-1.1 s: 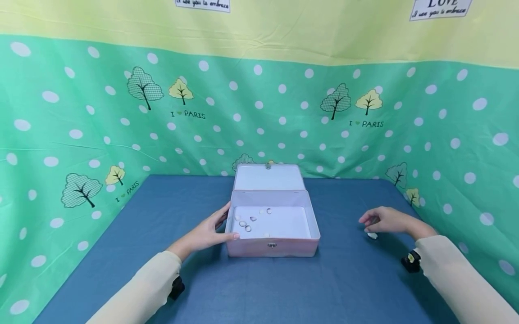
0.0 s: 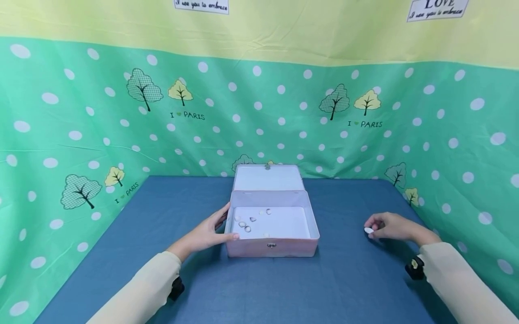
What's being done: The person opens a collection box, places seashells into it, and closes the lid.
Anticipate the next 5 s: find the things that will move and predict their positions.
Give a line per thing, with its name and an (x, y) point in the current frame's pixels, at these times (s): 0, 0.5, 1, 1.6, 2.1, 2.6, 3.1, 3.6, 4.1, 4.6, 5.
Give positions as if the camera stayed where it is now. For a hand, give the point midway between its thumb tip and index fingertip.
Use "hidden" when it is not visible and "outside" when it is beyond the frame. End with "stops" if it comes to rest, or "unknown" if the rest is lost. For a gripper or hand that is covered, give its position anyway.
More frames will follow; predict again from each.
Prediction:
white round seashell: (368, 230) (357, 215) (331, 205) (296, 202) (280, 206) (268, 222) stops
right hand: (366, 235) (352, 220) (328, 210) (293, 206) (276, 211) (273, 214) (294, 211) (328, 211) (359, 221) (371, 233) (371, 234)

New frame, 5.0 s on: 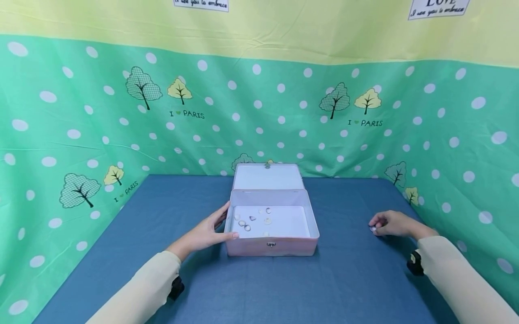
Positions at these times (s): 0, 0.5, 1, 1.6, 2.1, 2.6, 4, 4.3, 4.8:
small purple-and-white seashell: (373, 229) (364, 220) (346, 208) (310, 203) (284, 209) (276, 219) hidden hidden hidden
right hand: (371, 233) (361, 225) (342, 212) (306, 207) (280, 214) (273, 221) (303, 185) (301, 188) (299, 188)

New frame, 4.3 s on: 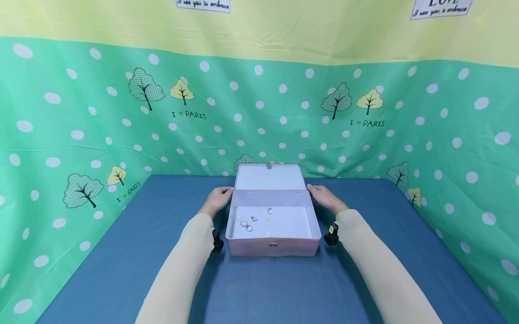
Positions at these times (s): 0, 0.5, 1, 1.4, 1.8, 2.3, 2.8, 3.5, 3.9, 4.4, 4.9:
pink tin box's hinged lid: (269, 177) (270, 175) (271, 164) (272, 164) (272, 165) (273, 167) (274, 170) (274, 175) (273, 176) (274, 184) (275, 198)
left hand: (227, 188) (229, 188) (228, 183) (228, 183) (228, 169) (226, 147) (225, 154) (223, 164) (223, 173) (221, 179) (222, 199)
right hand: (303, 188) (300, 188) (303, 181) (304, 182) (305, 184) (304, 184) (311, 193) (276, 180) (266, 183) (266, 198) (269, 226)

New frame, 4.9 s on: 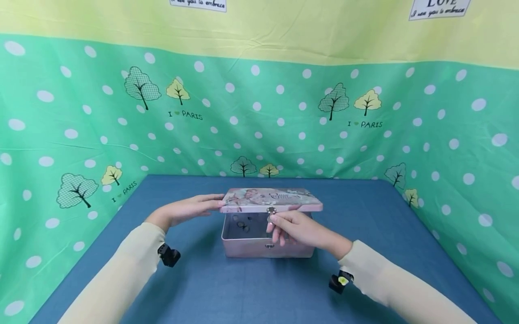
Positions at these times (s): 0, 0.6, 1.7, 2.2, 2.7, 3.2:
pink tin box's hinged lid: (270, 199) (270, 212) (271, 216) stops
left hand: (218, 200) (221, 214) (222, 219) unknown
right hand: (265, 228) (263, 253) (262, 260) (262, 259) (265, 263) (273, 263)

